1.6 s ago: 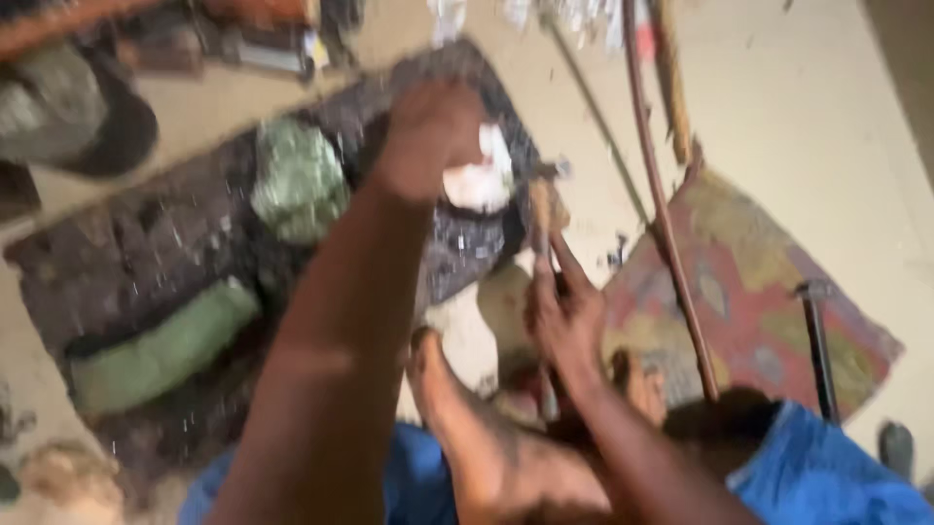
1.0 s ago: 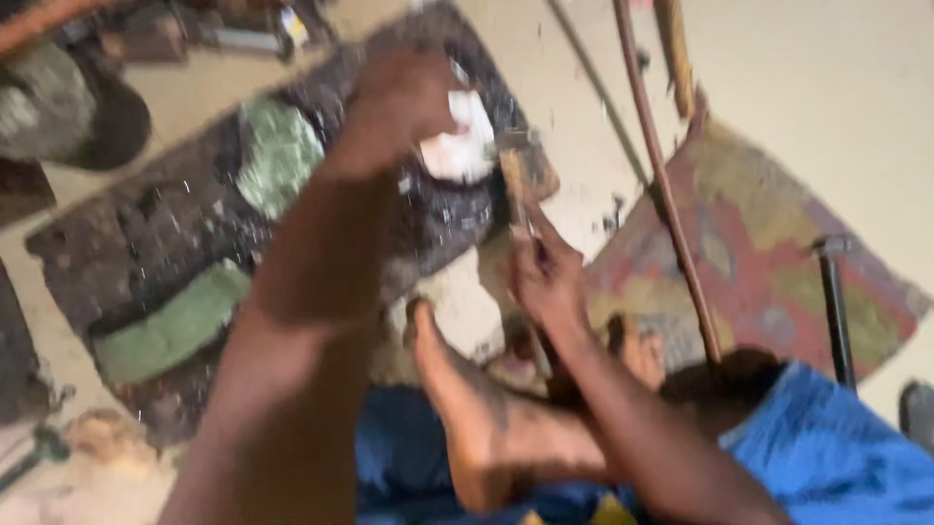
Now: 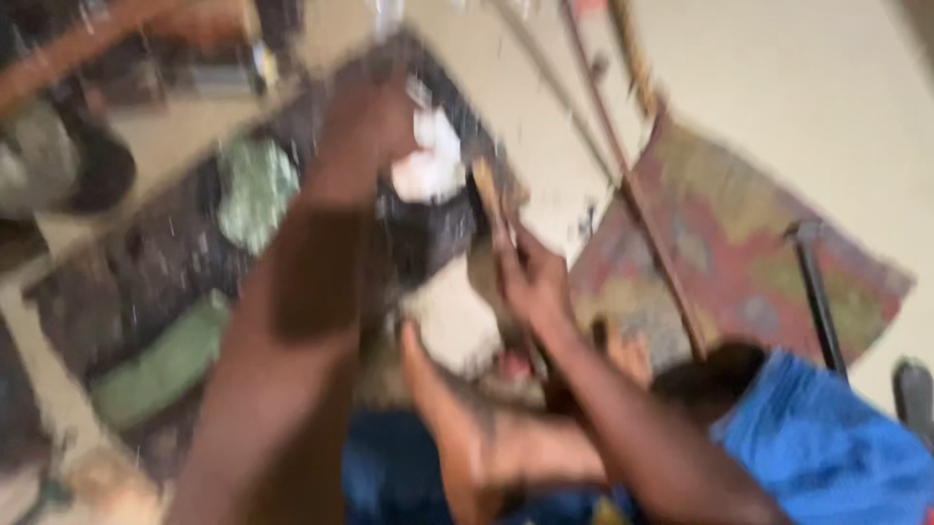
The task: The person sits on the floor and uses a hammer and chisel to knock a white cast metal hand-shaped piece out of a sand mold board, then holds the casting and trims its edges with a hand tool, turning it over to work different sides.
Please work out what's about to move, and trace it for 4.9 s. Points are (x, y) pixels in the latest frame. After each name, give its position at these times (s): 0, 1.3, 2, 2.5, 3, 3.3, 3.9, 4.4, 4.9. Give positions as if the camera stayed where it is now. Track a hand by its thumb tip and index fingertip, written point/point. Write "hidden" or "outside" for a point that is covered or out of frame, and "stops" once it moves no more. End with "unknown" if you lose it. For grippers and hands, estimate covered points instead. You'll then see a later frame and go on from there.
white hand-shaped metal casting: (430, 153) (433, 146) (450, 147) (453, 157) stops
small wooden-handled hammer: (504, 245) (492, 244) (475, 246) (530, 241) (522, 249) (493, 254) (487, 251) (477, 257) (491, 253)
left hand: (442, 130)/(446, 84) (438, 147)/(443, 101) (451, 154)/(455, 107) (455, 159)/(458, 116) stops
right hand: (499, 236)/(505, 210) (489, 245)/(497, 210) (475, 264)/(481, 223) (523, 243)/(531, 210) (515, 252)/(525, 217) (490, 261)/(497, 226) (488, 264)/(495, 225) (472, 272)/(470, 237) (488, 265)/(494, 227)

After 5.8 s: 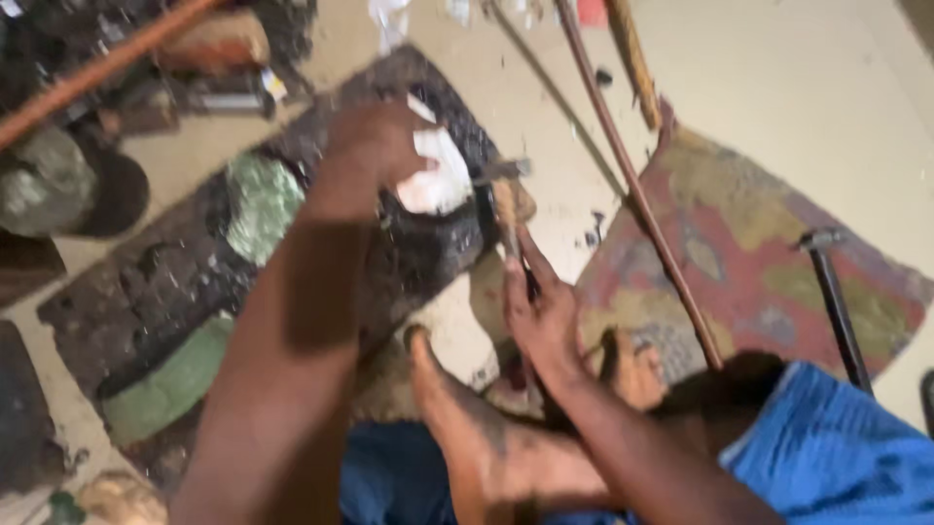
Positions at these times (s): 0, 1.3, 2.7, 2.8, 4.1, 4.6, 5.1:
white hand-shaped metal casting: (438, 168) (430, 160) (399, 133) (393, 132) (408, 135) (399, 135) (412, 325)
small wooden-handled hammer: (515, 262) (506, 255) (554, 301) stops
left hand: (435, 168)/(442, 119) (430, 164)/(437, 117) (296, 298)/(253, 261) (314, 281)/(275, 245) (311, 279)/(282, 249) (310, 279)/(286, 251) (387, 338)/(376, 285)
right hand: (510, 261)/(523, 224) (506, 252)/(513, 218) (458, 191)/(478, 128) (418, 170)/(435, 86) (415, 143)/(423, 100) (401, 148)/(416, 66) (440, 341)/(503, 252)

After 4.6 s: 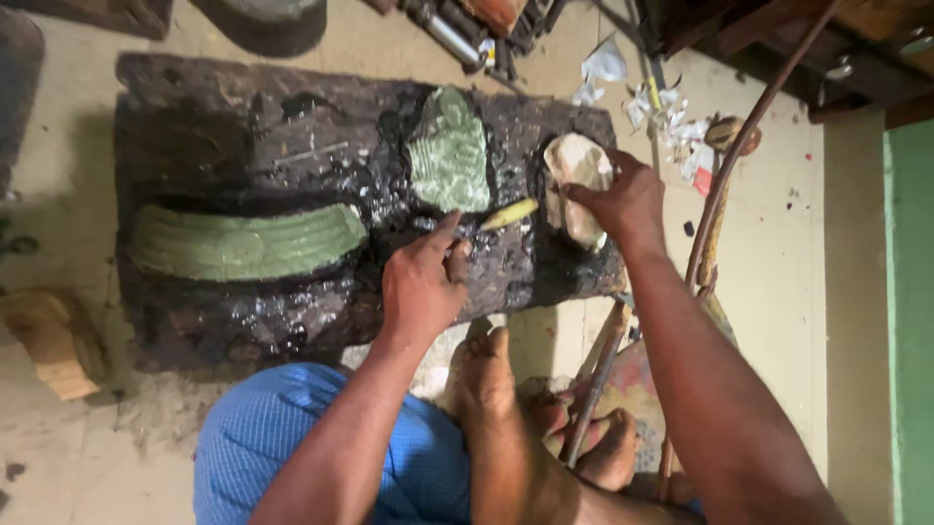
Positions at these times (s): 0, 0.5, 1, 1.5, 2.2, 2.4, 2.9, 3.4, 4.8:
white hand-shaped metal casting: (578, 185) (647, 351) outside outside outside outside outside outside outside
left hand: (461, 245)/(456, 210) (581, 343)/(584, 298) outside/(685, 507) outside outside outside outside outside outside
right hand: (565, 192)/(613, 148) (607, 366)/(737, 341) outside outside outside outside/(722, 522) outside outside outside

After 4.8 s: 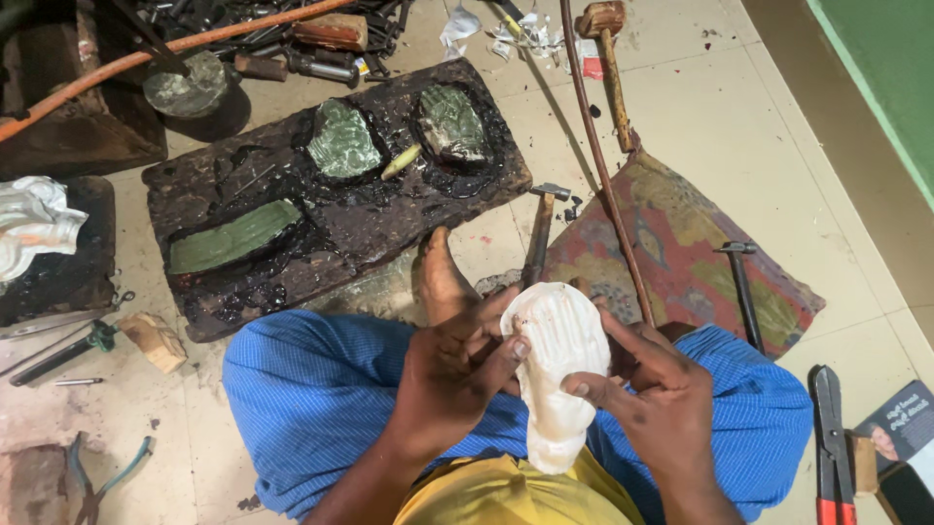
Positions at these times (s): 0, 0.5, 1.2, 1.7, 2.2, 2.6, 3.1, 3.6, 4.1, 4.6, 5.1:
white hand-shaped metal casting: (558, 369) (563, 384) (556, 359) (558, 358) (561, 357) (558, 344) (565, 345) (567, 346) (555, 346) (511, 307) (470, 119)
left hand: (522, 349)/(517, 296) (523, 349)/(517, 304) (522, 368)/(535, 332) (527, 377)/(538, 340) (513, 355)/(525, 317) (523, 360)/(526, 318) (532, 376)/(533, 336) (532, 375)/(538, 345) (518, 363)/(520, 323) (487, 287)/(486, 270) (411, 207)/(402, 193)
right hand: (572, 384)/(601, 316) (583, 383)/(594, 325) (581, 373)/(596, 313) (580, 372)/(595, 310) (580, 379)/(608, 312) (588, 373)/(611, 324) (591, 364)/(608, 322) (592, 364)/(606, 325) (585, 362)/(602, 321) (502, 362)/(525, 270) (463, 163)/(471, 104)

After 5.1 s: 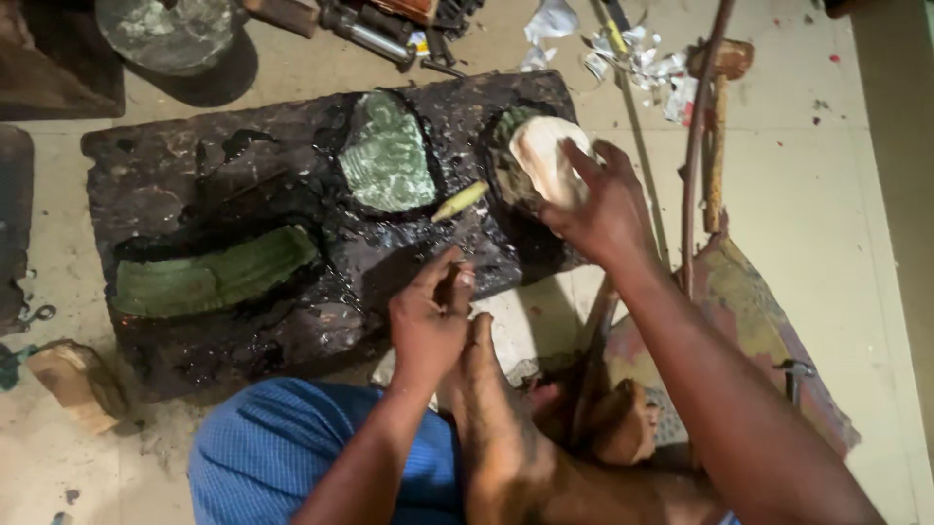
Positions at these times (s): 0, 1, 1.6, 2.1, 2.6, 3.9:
white hand-shaped metal casting: (553, 160) (542, 198) (557, 201) (566, 222) (591, 250) (505, 264)
dark wooden board with green molds: (333, 230) (333, 230) (371, 219) (364, 228) (351, 215) (267, 164)
short yellowish stick: (460, 200) (460, 200) (460, 200) (461, 245) (460, 321) (434, 381)
left hand: (466, 273)/(456, 249) (446, 259)/(439, 231) (121, 186)/(105, 222) (117, 213)/(101, 218) (2, 195)/(43, 208) outside
right hand: (539, 223)/(567, 150) (557, 206)/(623, 175) (563, 112)/(592, 123) (591, 135)/(595, 140) (677, 156)/(668, 167) (667, 154)/(645, 153)

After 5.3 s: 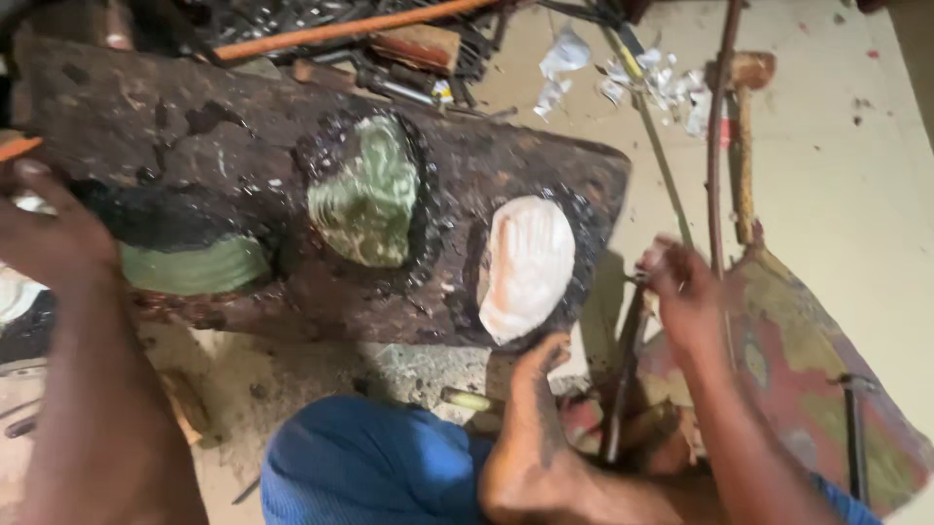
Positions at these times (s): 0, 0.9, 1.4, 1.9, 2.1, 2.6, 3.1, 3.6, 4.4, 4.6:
white hand-shaped metal casting: (527, 267) (522, 311) (522, 345) (537, 334) (537, 334) (537, 334) (537, 334) (547, 341) (546, 295) (544, 289)
small wooden-handled hammer: (626, 365) (626, 365) (626, 365) (626, 365) (626, 365) (626, 365) (626, 365) (637, 343) (678, 298) (690, 295)
dark wooden board with green molds: (321, 204) (299, 238) (278, 275) (263, 278) (262, 260) (292, 244) (307, 258) stops
metal stake with round base: (234, 102) (234, 102) (234, 102) (235, 91) (252, 89) (338, 83) (358, 119) stops
left hand: (22, 169)/(17, 153) outside outside outside outside outside (123, 264)/(50, 74) (590, 346)/(501, 281) (563, 289)/(501, 238) (563, 287)/(497, 237)
right hand: (655, 258)/(658, 241) (628, 186)/(617, 177) (635, 216)/(627, 207) (629, 228)/(621, 215) (626, 219)/(621, 204) (629, 190)/(620, 184) (672, 274)/(657, 257) (632, 367)/(664, 334) (665, 317)/(666, 258) (666, 299)/(672, 234)

